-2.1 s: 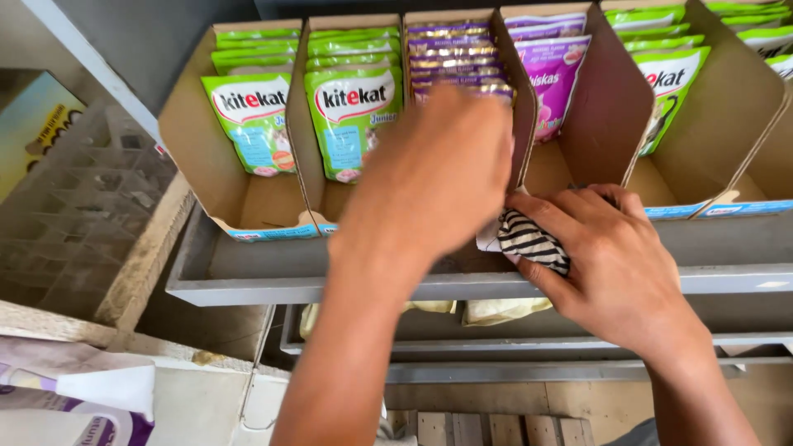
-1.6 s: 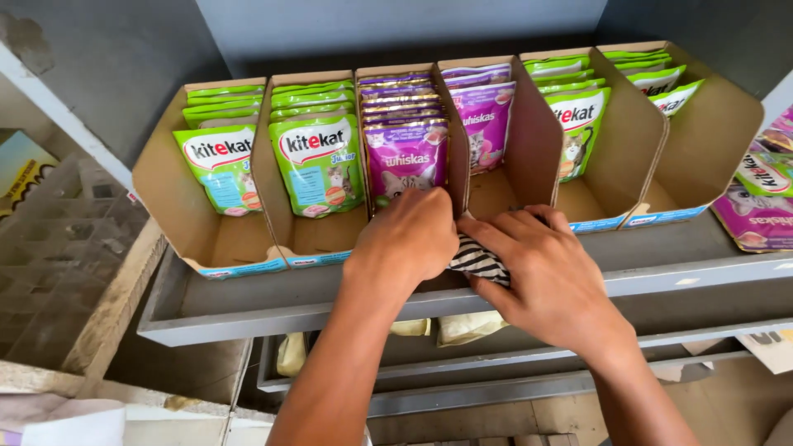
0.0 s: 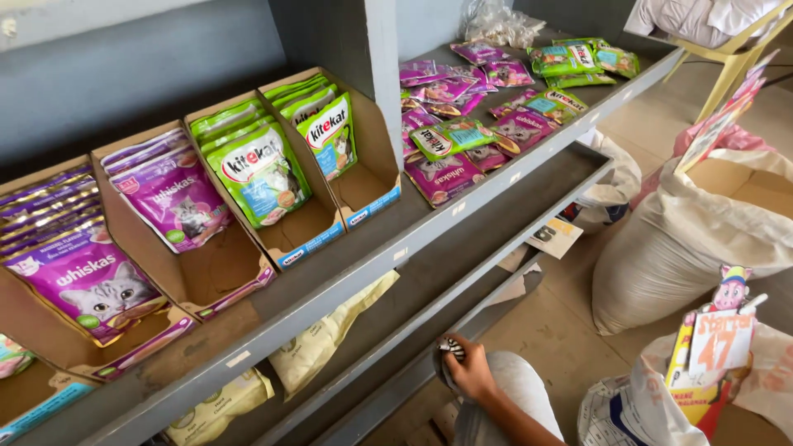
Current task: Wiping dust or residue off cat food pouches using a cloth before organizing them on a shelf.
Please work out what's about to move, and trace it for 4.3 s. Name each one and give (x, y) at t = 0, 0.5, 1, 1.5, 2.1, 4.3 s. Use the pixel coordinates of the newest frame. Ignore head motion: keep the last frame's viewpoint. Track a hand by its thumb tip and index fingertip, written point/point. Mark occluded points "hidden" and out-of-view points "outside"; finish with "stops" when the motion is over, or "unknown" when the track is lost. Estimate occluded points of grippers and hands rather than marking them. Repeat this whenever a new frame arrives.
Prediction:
black-and-white striped cloth: (451, 353) (444, 354) (439, 353) (433, 360) (434, 355) (413, 377)
green Kitekat Junior pouch: (452, 136) (452, 136) (452, 136) (452, 136) (464, 148) (227, 254)
right hand: (449, 351)/(440, 337) (442, 355)/(435, 345) (438, 357)/(433, 358) (433, 367)/(425, 363) (434, 362)/(428, 359) (429, 361)/(412, 357)

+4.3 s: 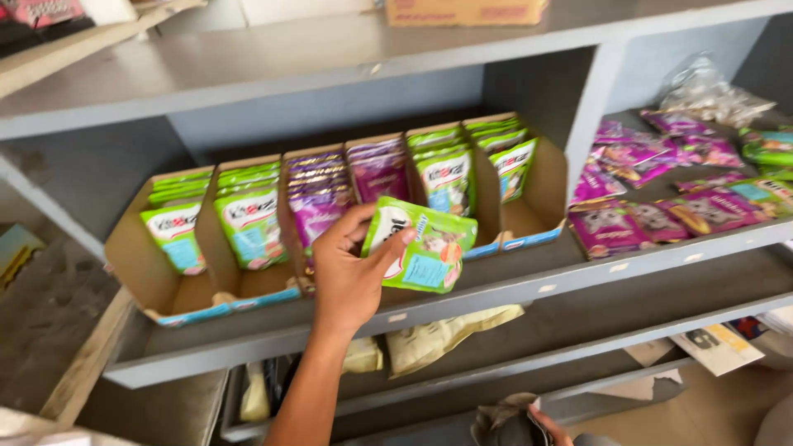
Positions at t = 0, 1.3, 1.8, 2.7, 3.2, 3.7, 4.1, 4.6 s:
black-and-white striped cloth: (508, 421) (575, 301) (428, 338) (438, 326) (457, 304) (444, 316) (436, 296) (429, 295)
green Kitekat Junior pouch: (419, 245) (407, 284) (433, 280) (443, 274) (439, 284) (458, 282) (427, 278) (415, 276)
left hand: (411, 239)/(396, 208) (374, 277)/(427, 243) (353, 290)/(420, 274) (365, 287)/(434, 277) (366, 300)/(451, 282) (371, 304)/(444, 286) (357, 302)/(433, 286) (342, 302)/(419, 277)
right hand: (529, 414)/(513, 402) (604, 336)/(601, 310) (409, 377)/(398, 301) (402, 367)/(404, 304) (433, 331)/(447, 281) (421, 344)/(425, 287) (406, 341)/(411, 277) (406, 327)/(414, 264)

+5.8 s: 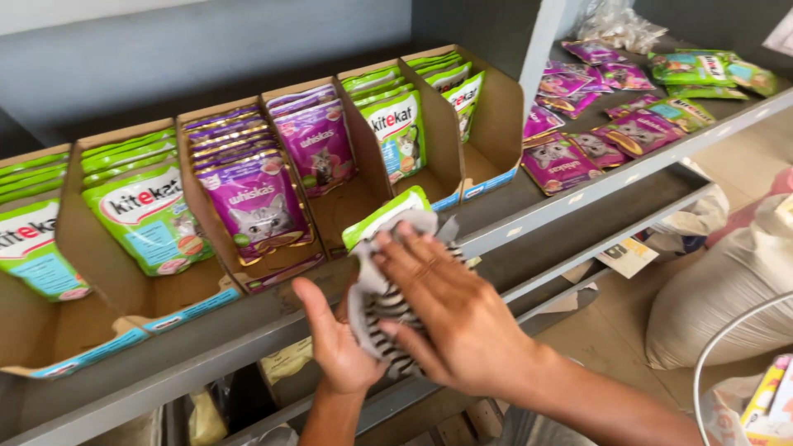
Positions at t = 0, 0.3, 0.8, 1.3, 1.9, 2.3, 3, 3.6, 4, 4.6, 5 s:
black-and-white striped cloth: (399, 295) (414, 303) (442, 307) (426, 274) (438, 286) (433, 300) (431, 283) (415, 294) (416, 310) (422, 308) (393, 272)
green Kitekat Junior pouch: (396, 242) (405, 245) (427, 252) (413, 253) (431, 256) (436, 256) (415, 260) (402, 247) (397, 255) (401, 250) (385, 221)
left hand: (297, 294)/(384, 249) (307, 293)/(390, 254) (325, 289)/(416, 255) (346, 288)/(428, 264) (347, 295)/(421, 269) (337, 297)/(406, 264) (342, 291)/(424, 263) (314, 288)/(397, 251) (309, 283)/(393, 249) (315, 276)/(403, 244) (306, 245)/(381, 227)
right hand: (390, 313)/(390, 241) (404, 314)/(406, 240) (426, 345)/(421, 273) (415, 317)/(409, 246) (418, 340)/(413, 274) (410, 351)/(399, 286) (417, 316)/(421, 242) (402, 329)/(399, 257) (417, 348)/(397, 283) (417, 333)/(404, 262) (388, 312)/(371, 246)

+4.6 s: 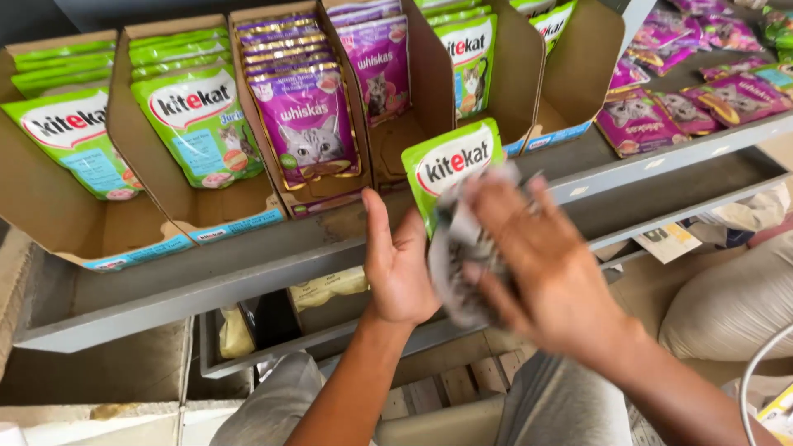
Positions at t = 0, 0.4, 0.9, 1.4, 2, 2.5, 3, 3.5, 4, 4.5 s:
black-and-white striped cloth: (481, 248) (455, 205) (428, 197) (406, 218) (425, 221) (426, 227) (427, 219) (438, 211) (448, 217) (431, 254)
green Kitekat Junior pouch: (463, 183) (454, 147) (404, 126) (407, 132) (393, 141) (405, 148) (403, 150) (373, 146) (380, 159) (386, 152)
left hand: (366, 200)/(467, 177) (361, 165)/(449, 154) (300, 164)/(401, 129) (307, 165)/(410, 139) (328, 154)/(392, 106) (342, 158)/(418, 106) (334, 160)/(417, 105) (337, 153)/(411, 88) (338, 154)/(400, 97) (341, 151)/(400, 95)
right hand: (470, 273)/(469, 195) (440, 248)/(436, 172) (414, 228)/(406, 155) (411, 262)/(388, 174) (423, 258)/(407, 178) (425, 281)/(398, 200) (417, 279)/(395, 204) (429, 271)/(416, 190) (450, 276)/(428, 206) (438, 300)/(414, 229)

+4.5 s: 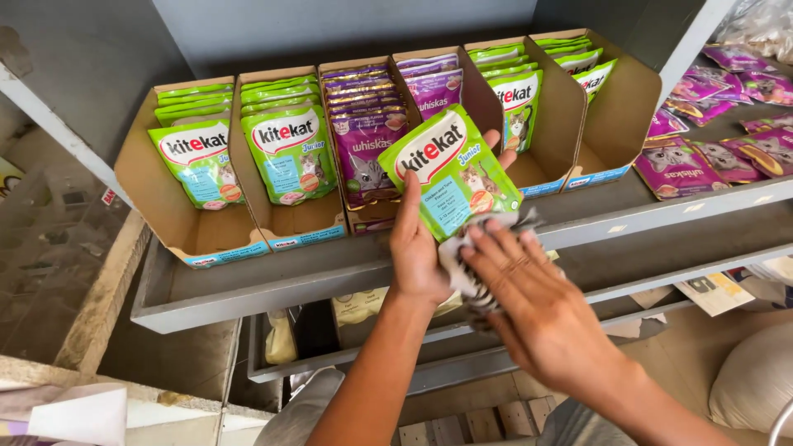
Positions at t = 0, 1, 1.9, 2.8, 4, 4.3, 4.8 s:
black-and-white striped cloth: (486, 266) (521, 242) (514, 246) (498, 270) (475, 206) (477, 201) (498, 188)
green Kitekat Junior pouch: (451, 176) (454, 187) (456, 186) (458, 184) (496, 164) (489, 155) (467, 175)
left hand: (415, 173)/(465, 130) (420, 181)/(469, 138) (421, 180)/(471, 138) (422, 180)/(474, 139) (395, 189)/(471, 174) (388, 188)/(474, 168) (382, 190)/(479, 160)
right hand: (489, 310)/(473, 243) (495, 289)/(493, 223) (490, 298)/(486, 232) (490, 313)/(473, 249) (456, 246)/(451, 191) (469, 243)/(462, 184) (476, 206)/(482, 143)

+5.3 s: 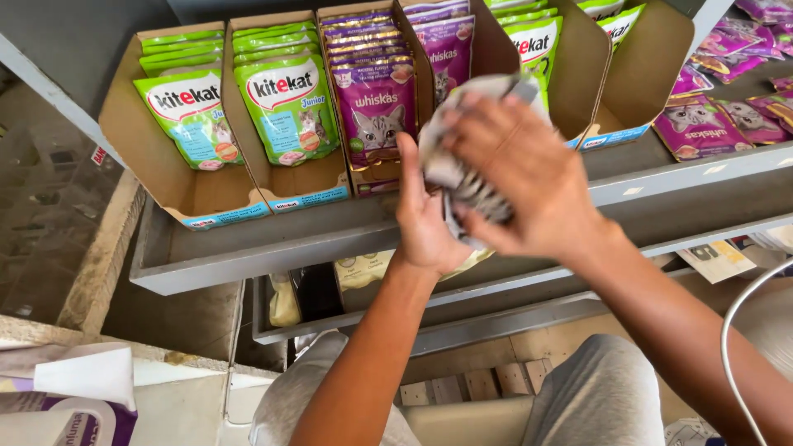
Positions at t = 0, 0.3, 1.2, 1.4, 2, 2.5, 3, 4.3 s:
black-and-white striped cloth: (477, 161) (487, 172) (495, 164) (510, 156) (568, 186) (494, 189) (506, 163) (502, 173)
green Kitekat Junior pouch: (502, 124) (507, 117) (490, 106) (487, 103) (509, 151) (495, 123) hidden hidden
left hand: (397, 145)/(480, 127) (401, 143)/(486, 121) (406, 143)/(504, 125) (413, 146)/(518, 120) (486, 141)/(505, 141) (408, 143)/(494, 124) (409, 154)/(500, 121) (408, 162)/(501, 130)
right hand: (461, 198)/(451, 132) (465, 201)/(456, 144) (478, 195)/(475, 118) (481, 182)/(513, 83) (547, 163)/(550, 167) (480, 237)/(476, 161) (479, 220)/(486, 120) (492, 221)/(493, 122)

